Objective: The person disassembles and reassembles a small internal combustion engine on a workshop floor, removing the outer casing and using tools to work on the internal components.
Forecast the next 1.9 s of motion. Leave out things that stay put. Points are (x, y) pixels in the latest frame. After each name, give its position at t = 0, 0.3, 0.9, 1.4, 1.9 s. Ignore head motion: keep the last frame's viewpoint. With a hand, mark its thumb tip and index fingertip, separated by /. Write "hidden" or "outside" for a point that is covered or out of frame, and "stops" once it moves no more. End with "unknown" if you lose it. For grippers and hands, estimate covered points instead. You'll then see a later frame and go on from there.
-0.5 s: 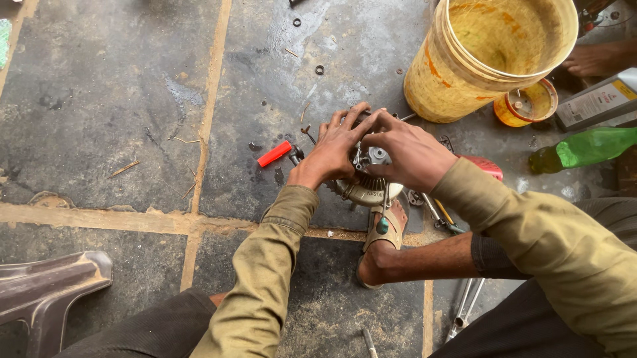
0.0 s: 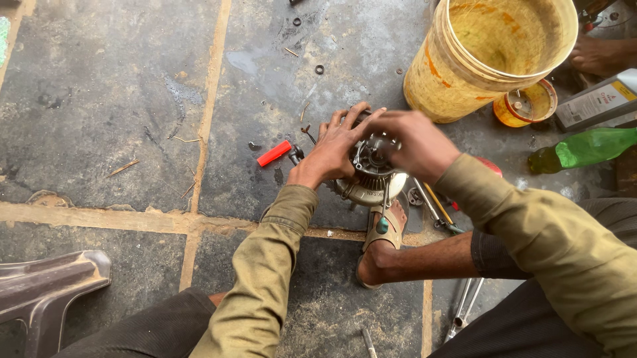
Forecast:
round silver metal starter pawl plate: (386, 147) (405, 118) outside outside outside
left hand: (354, 183)/(384, 114) (354, 179)/(384, 112) (345, 169)/(372, 104) (340, 172)/(359, 98) (351, 172)/(371, 102)
right hand: (381, 146)/(362, 137) (415, 119)/(402, 106) outside outside outside

